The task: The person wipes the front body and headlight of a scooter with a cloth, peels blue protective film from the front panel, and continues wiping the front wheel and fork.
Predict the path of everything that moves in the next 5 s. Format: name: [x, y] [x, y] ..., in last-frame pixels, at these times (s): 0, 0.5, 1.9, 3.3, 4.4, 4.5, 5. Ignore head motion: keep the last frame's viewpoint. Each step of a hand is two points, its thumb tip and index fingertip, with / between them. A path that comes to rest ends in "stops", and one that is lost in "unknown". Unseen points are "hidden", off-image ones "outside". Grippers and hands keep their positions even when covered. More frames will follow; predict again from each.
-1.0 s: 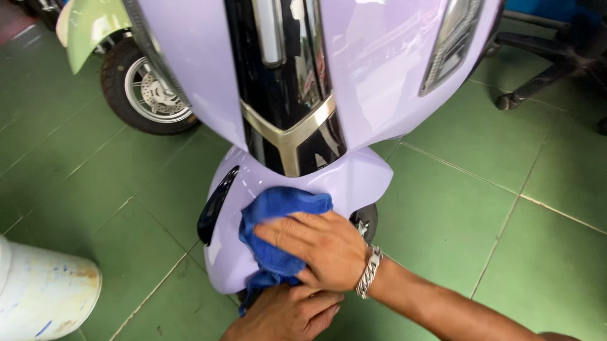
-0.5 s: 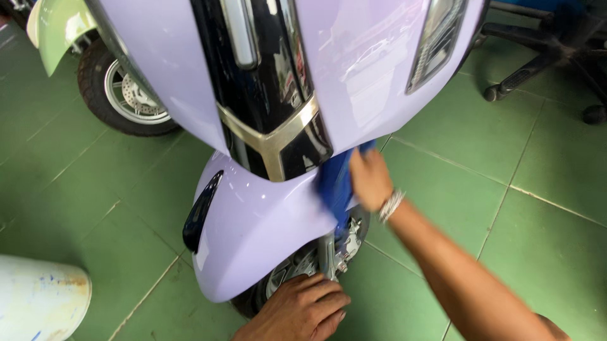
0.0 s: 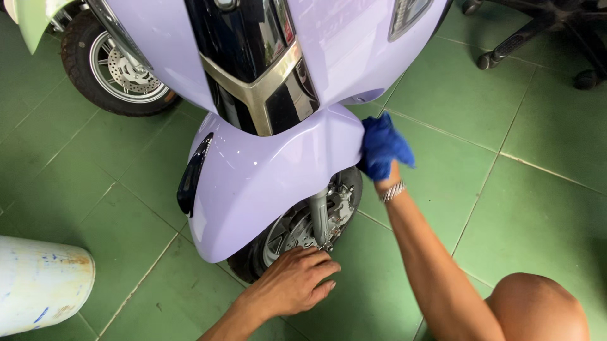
blue cleaning cloth: [383, 147] [347, 192] [316, 163] [327, 227] [327, 200] [351, 204] [345, 184]
left hand: [334, 284]/[336, 268] [332, 289]/[334, 267] [300, 181]/[307, 143] [334, 241]/[319, 229] [306, 210]/[304, 204] stops
right hand: [364, 141]/[360, 135] [345, 184]/[340, 180] [304, 208]/[325, 162] [327, 254]/[327, 232] [337, 221]/[339, 200] [356, 217]/[360, 200] [339, 200]/[347, 178]

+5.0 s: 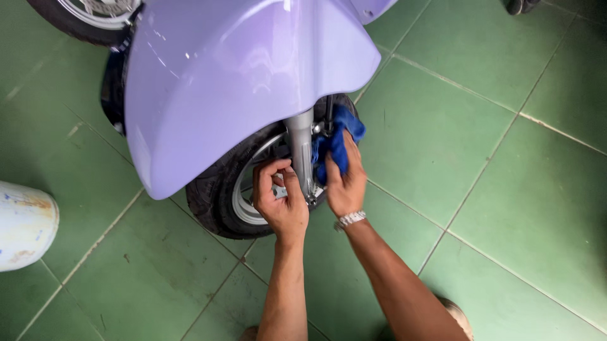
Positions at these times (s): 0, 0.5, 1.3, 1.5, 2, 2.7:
blue cleaning cloth: [340, 138] [356, 160] [334, 194] [359, 153] [256, 204] [221, 267]
left hand: [285, 163]/[285, 158] [267, 167]/[267, 161] [183, 188]/[175, 175] [182, 190]/[174, 178] [180, 183]/[187, 172] [189, 268]/[207, 270]
right hand: [331, 156]/[342, 131] [332, 192]/[331, 168] [346, 205]/[331, 187] [374, 167]/[350, 159] [263, 207]/[265, 192] [225, 254]/[224, 244]

